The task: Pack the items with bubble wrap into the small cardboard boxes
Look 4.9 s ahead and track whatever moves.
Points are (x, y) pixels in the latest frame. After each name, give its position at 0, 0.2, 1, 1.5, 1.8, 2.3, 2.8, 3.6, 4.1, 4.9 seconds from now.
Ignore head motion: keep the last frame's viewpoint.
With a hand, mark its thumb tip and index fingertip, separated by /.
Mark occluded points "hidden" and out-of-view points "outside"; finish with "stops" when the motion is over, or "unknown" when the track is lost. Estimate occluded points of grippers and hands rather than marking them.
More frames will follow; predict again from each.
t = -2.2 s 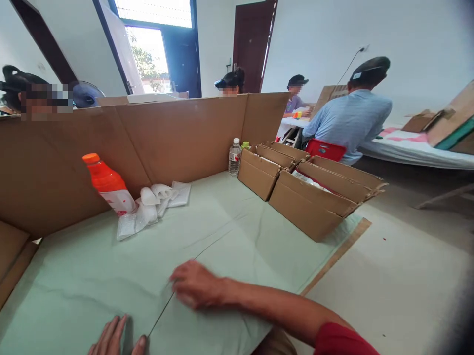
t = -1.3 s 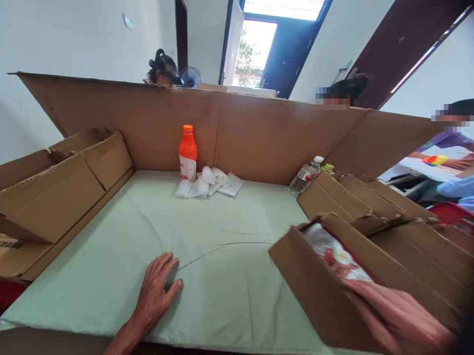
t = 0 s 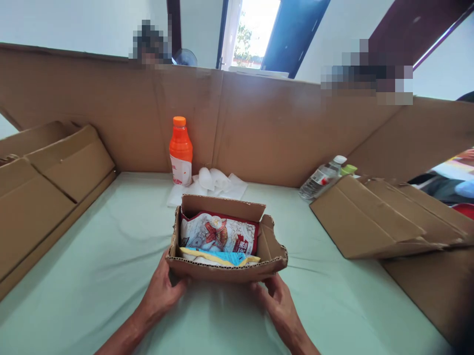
small cardboard box with snack bags: (222, 242) (223, 242) (215, 242) (210, 242) (218, 246) (219, 213) (220, 218) stops
bubble wrap strip: (219, 180) (219, 180) (230, 171) (288, 254) (288, 254) (288, 254) (287, 263) (276, 318) (267, 306) (264, 317)
right hand: (253, 282)/(250, 267) (261, 270)/(252, 263) (246, 176)/(241, 164) (306, 297)/(300, 292) (268, 292)/(267, 264) (250, 250)/(249, 228) (302, 263)/(291, 262) outside/(270, 337) outside outside/(262, 348)

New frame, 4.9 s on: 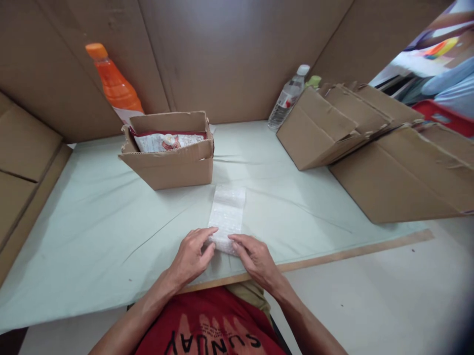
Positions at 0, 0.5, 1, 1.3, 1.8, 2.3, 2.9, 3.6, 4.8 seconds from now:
small cardboard box with snack bags: (170, 153) (170, 153) (170, 153) (170, 153) (170, 153) (170, 153) (165, 145) (155, 140) (154, 193)
bubble wrap strip: (227, 219) (219, 220) (222, 226) (219, 230) (215, 245) (216, 229) (170, 134) (173, 152) (161, 194)
left hand: (211, 243)/(218, 230) (209, 242)/(213, 226) (209, 233)/(210, 220) (204, 239)/(194, 220) (209, 239)/(200, 217) (176, 209)/(168, 188) (146, 179)/(148, 160) (143, 169)/(135, 143) (146, 250)/(128, 232)
right hand: (236, 243)/(226, 236) (231, 246)/(223, 238) (229, 250)/(224, 238) (225, 238)/(221, 228) (220, 246)/(220, 229) (225, 225)/(223, 218) (182, 129)/(182, 130) (179, 147)/(174, 147) (194, 193)/(195, 180)

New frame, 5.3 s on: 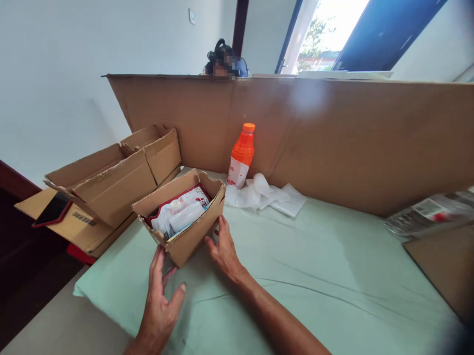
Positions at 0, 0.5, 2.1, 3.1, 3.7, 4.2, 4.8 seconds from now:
small cardboard box with snack bags: (183, 217) (179, 169) stops
small cardboard box with white carton: (446, 274) (446, 274) (446, 274) outside (374, 324) (340, 316) (320, 258)
bubble wrap strip: (183, 218) (180, 165) hidden hidden hidden hidden hidden
left hand: (180, 279)/(163, 251) (190, 205)/(179, 188) (216, 245)/(213, 232) outside/(309, 341) (268, 305)/(258, 268) (269, 327)/(266, 283) (261, 272)/(261, 242)

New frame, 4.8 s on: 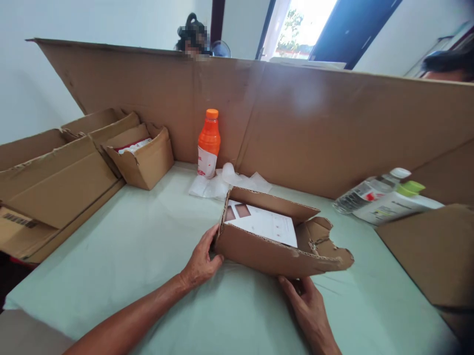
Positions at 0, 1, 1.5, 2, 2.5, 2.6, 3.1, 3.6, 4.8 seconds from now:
small cardboard box with white carton: (274, 237) (273, 240) (271, 240) (266, 236) (261, 228) (259, 219) (254, 212) stops
bubble wrap strip: (228, 174) (228, 174) (227, 171) (224, 207) (217, 268) (218, 257) (216, 245) (220, 330) outside
left hand: (219, 255)/(222, 227) (221, 182)/(226, 174) (219, 166)/(222, 164) unknown
right hand: (279, 273)/(283, 272) (278, 278)/(280, 273) (279, 279)/(279, 273) (279, 276)/(279, 270) (279, 264)/(277, 259) (276, 255)/(274, 250) (274, 251)/(274, 239) (248, 318)/(251, 279) (251, 322)/(240, 308)

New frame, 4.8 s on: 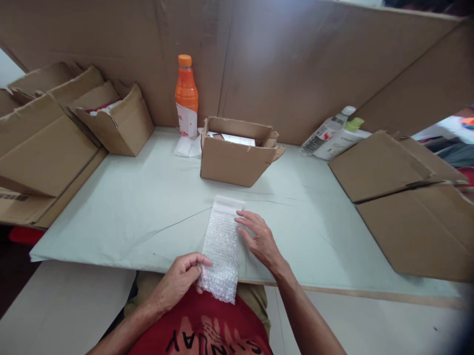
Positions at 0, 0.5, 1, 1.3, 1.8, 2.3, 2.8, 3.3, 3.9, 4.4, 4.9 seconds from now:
bubble wrap strip: (222, 248) (223, 255) (225, 235) (229, 228) (229, 223) (229, 230) (230, 233) (226, 230) (222, 231) (214, 230) (217, 245)
left hand: (204, 268)/(209, 267) (199, 289)/(209, 290) (206, 260)/(209, 252) (213, 238)/(211, 226) (206, 252)/(217, 238) (212, 247)/(218, 238) (214, 253)/(222, 243) (216, 244)/(222, 232) (211, 232)/(214, 220) (209, 240)/(198, 222) (219, 252)/(213, 222)
right hand: (240, 227)/(232, 222) (234, 202)/(226, 194) (240, 214)/(232, 210) (251, 232)/(243, 225) (232, 258)/(223, 248) (242, 256)/(238, 245) (236, 255)/(231, 247) (235, 250)/(228, 240) (228, 251)/(224, 239) (225, 243)/(220, 233) (231, 255)/(230, 239)

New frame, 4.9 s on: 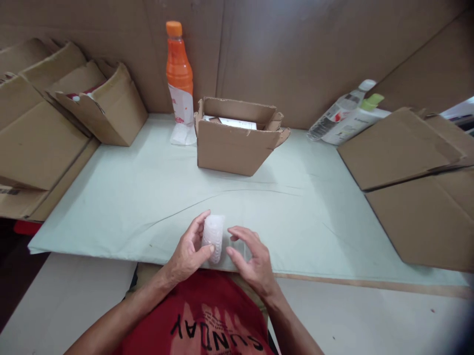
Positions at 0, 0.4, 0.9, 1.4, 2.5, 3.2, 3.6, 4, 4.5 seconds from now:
small cardboard box with white carton: (236, 138) (236, 138) (236, 138) (236, 138) (239, 129) (240, 125) (247, 138) (233, 166) (83, 165)
bubble wrap strip: (213, 238) (219, 241) (223, 239) (231, 221) (266, 127) (267, 129) (276, 132) (260, 160) (109, 129)
left hand: (215, 244)/(210, 213) (219, 255)/(218, 221) (216, 249)/(224, 230) (218, 230)/(232, 220) (225, 138)/(233, 123) (206, 137)/(204, 112) (219, 153)/(214, 132) (193, 192)/(184, 171) (86, 198)/(53, 192)
right hand: (228, 247)/(227, 231) (224, 238)/(222, 225) (228, 239)/(227, 228) (243, 220)/(241, 216) (267, 126)/(265, 125) (305, 119)/(300, 121) (268, 158)/(272, 158) (255, 184)/(261, 191) (131, 154)/(130, 143)

